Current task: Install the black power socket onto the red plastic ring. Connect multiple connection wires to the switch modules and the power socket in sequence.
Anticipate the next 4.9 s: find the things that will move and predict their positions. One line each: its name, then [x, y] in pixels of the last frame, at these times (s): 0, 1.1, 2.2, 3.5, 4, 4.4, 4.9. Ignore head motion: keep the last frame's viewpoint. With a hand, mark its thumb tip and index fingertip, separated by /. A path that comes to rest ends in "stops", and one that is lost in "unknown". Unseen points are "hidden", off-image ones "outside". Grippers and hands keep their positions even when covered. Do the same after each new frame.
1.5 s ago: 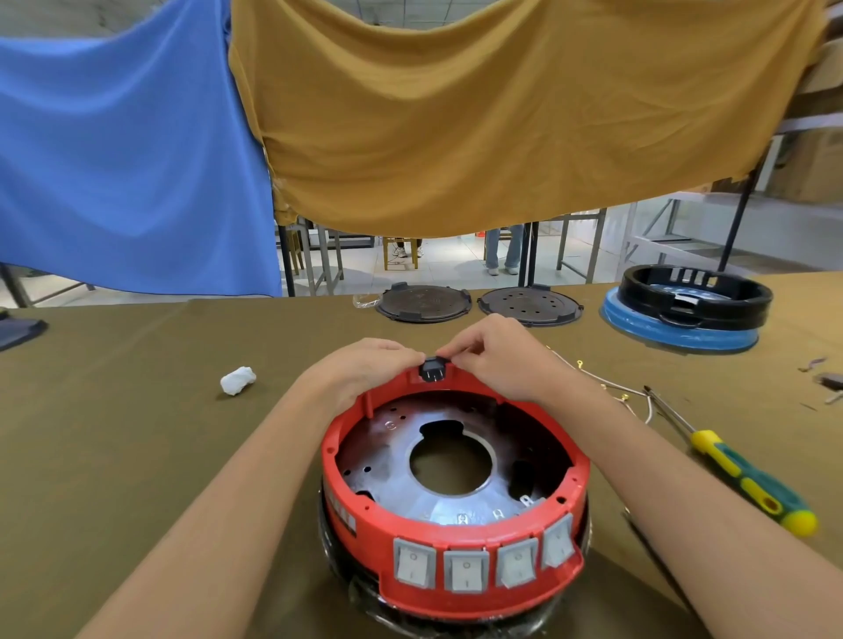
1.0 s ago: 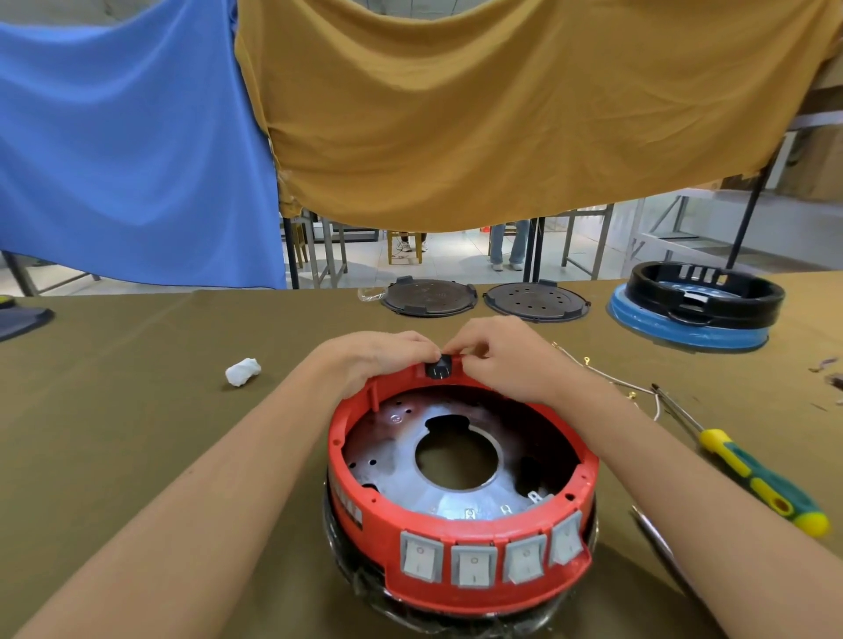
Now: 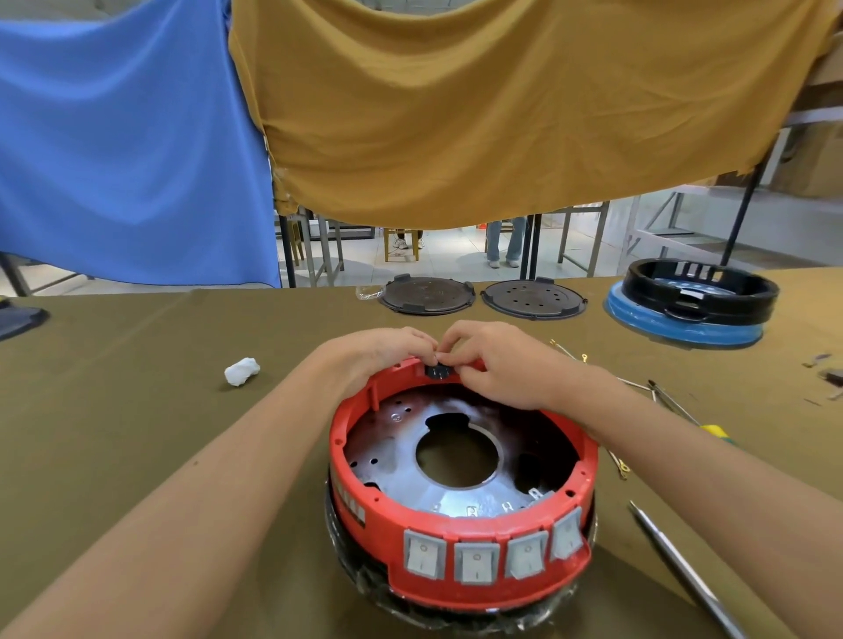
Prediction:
red plastic ring housing with switches: [462, 476] [460, 469] [458, 468] [476, 479] [451, 454] [447, 422] [451, 413]
black power socket: [439, 370] [439, 368] [442, 367] [551, 391] stops
long white wire with multiple brass terminals: [630, 383] [630, 383] [630, 383] [630, 383] [630, 383] [608, 372] [589, 363]
left hand: [433, 362]/[442, 354] [435, 360]/[437, 351] [435, 360]/[435, 352] [466, 529]/[404, 436] [359, 467]/[397, 465] [385, 427]/[376, 388] [384, 423]/[373, 379]
right hand: [461, 363]/[437, 364] [449, 356]/[434, 355] [450, 360]/[442, 360] [592, 431]/[564, 398] [551, 468]/[538, 420] [643, 403]/[621, 393] [601, 375]/[601, 369]

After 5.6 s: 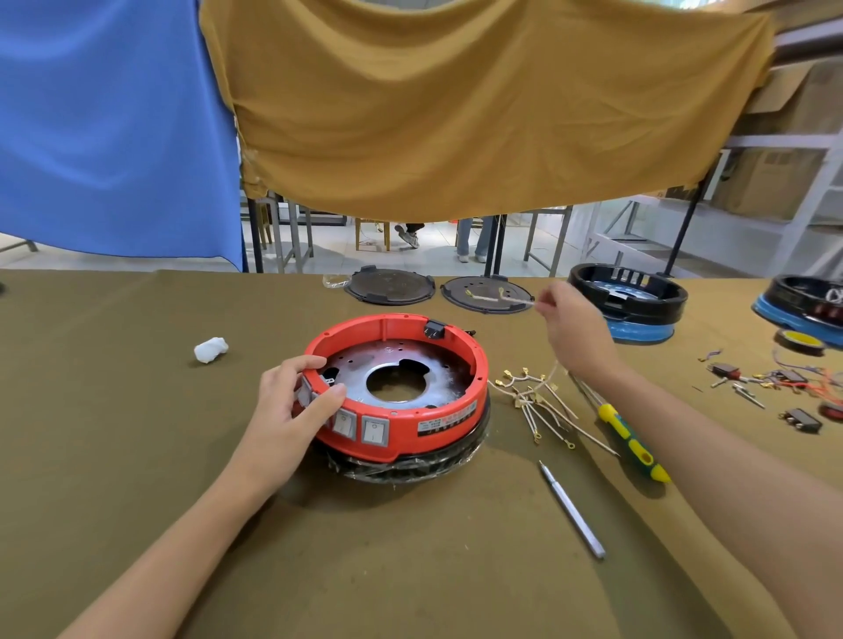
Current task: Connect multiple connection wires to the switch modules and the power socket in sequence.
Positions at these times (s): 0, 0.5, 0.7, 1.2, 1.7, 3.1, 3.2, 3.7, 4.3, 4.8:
red plastic ring housing with switches: [396, 386] [396, 387] [394, 398] [388, 411] [387, 412] [392, 415] [395, 421] [408, 431] [397, 447] [397, 447]
long white wire with multiple brass terminals: [514, 300] [532, 309] [484, 306] [387, 355] [359, 373] [373, 354] [378, 347] [390, 343] [380, 334] [362, 343]
left hand: [335, 392]/[332, 357] [344, 389]/[334, 350] [319, 396]/[335, 352] [310, 359]/[329, 366] [306, 328]/[318, 344] [324, 385]/[327, 361] [321, 380]/[334, 349] [319, 400]/[329, 380] [354, 303]/[376, 316] [353, 342]/[355, 356]
right hand: [541, 302]/[539, 307] [586, 249]/[571, 247] [526, 289]/[512, 276] [417, 348]/[422, 321] [394, 370]/[391, 357] [406, 295]/[409, 314] [416, 297]/[420, 312] [431, 319]/[432, 330] [444, 319]/[436, 320] [412, 334]/[407, 329]

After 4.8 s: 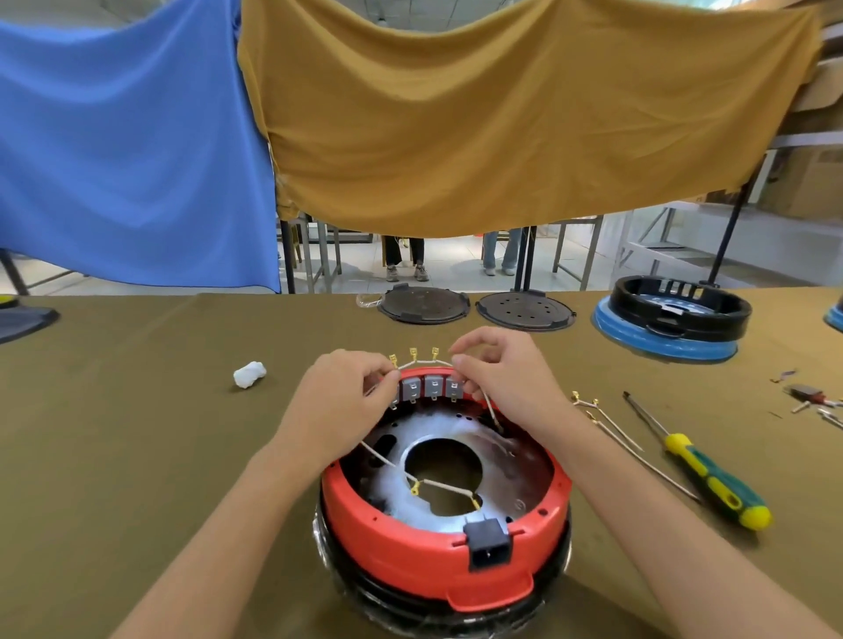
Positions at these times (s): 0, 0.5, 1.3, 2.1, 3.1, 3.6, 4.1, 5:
long white wire with multiple brass terminals: [403, 368] [407, 379] [420, 397] [424, 386] [443, 408] [450, 413] stops
left hand: [396, 368]/[398, 383] [398, 372]/[400, 362] [421, 401]/[409, 416] [424, 386]/[414, 384] [445, 408]/[421, 411] [448, 413]/[423, 420] [449, 411]/[422, 419] [447, 406]/[420, 415]
right hand: [457, 359]/[452, 353] [438, 383]/[430, 383] [447, 372]/[442, 355] [444, 379]/[449, 373] [453, 403]/[461, 411] [465, 401]/[463, 413] stops

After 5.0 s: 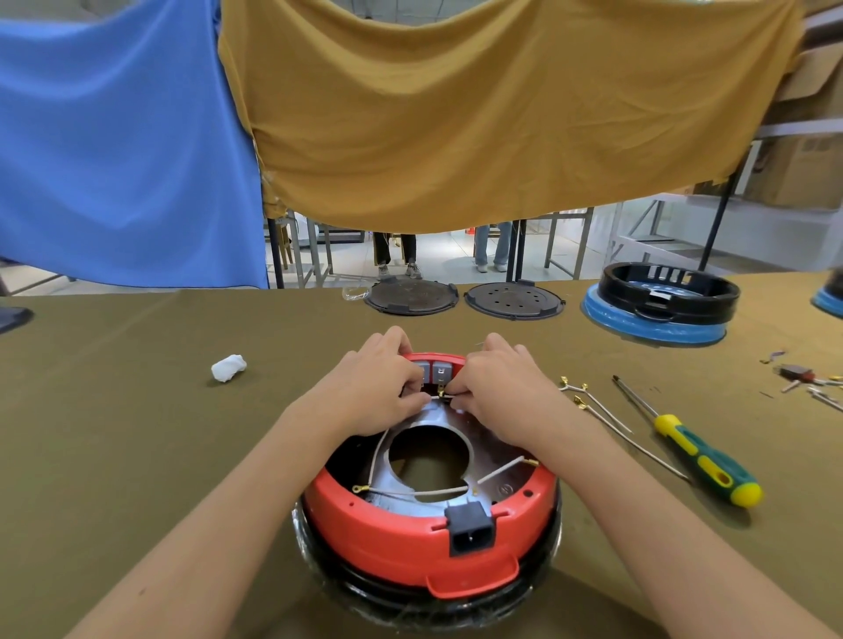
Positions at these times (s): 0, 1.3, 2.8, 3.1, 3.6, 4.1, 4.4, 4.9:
long white wire with multiple brass terminals: [433, 398] [437, 395] [425, 391] [412, 392] [405, 394] [416, 394] stops
left hand: [431, 393]/[403, 403] [434, 389]/[425, 396] [429, 391]/[427, 389] [422, 393]/[433, 359] [411, 394]/[410, 396] [414, 395]/[420, 397] [414, 396]/[421, 385] [410, 393]/[424, 391]
right hand: [453, 390]/[445, 399] [450, 389]/[438, 398] [436, 386]/[457, 368] [434, 384]/[450, 368] [432, 393]/[433, 393] stops

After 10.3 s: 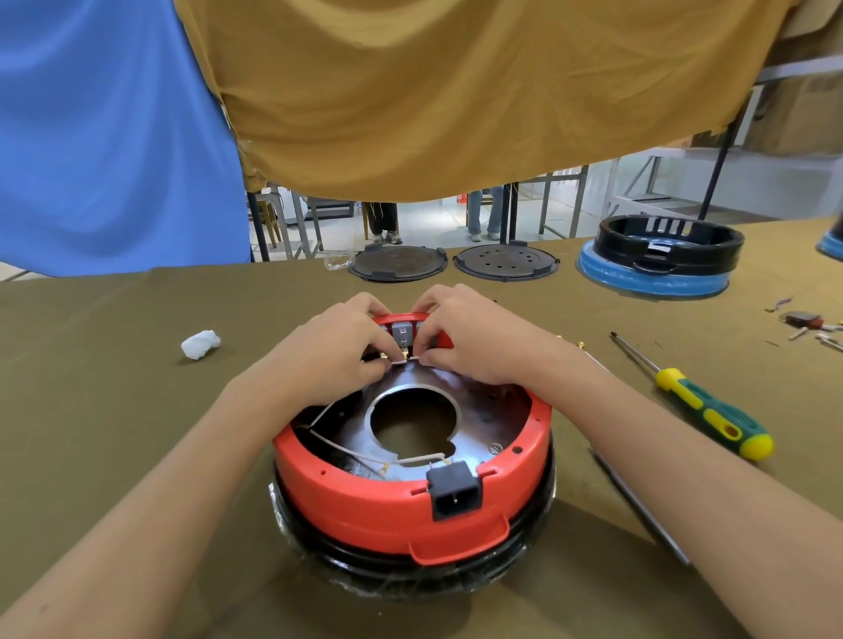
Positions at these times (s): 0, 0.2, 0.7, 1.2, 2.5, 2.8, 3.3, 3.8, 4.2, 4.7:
red plastic ring housing with switches: [412, 435] [412, 435] [412, 435] [412, 435] [416, 432] [416, 433] [416, 433] [398, 470] stops
long white wire with multiple brass terminals: [399, 362] [399, 363] [397, 363] [396, 362] [389, 360] [387, 361] [386, 361] [385, 378] stops
left hand: [392, 358]/[411, 359] [393, 359]/[411, 360] [390, 357]/[397, 363] [393, 357]/[398, 364] [385, 364]/[381, 368] [385, 364]/[379, 366] [380, 368]/[374, 368] [384, 385]/[380, 377] [380, 383]/[382, 385] [380, 381]/[379, 384]
right hand: [418, 353]/[417, 362] [413, 357]/[414, 360] [402, 358]/[404, 358] [407, 355]/[414, 359] [402, 349]/[397, 320] [400, 354]/[391, 310] [399, 352]/[392, 315] [400, 358]/[399, 321] [388, 381]/[390, 384] [392, 381]/[394, 384]

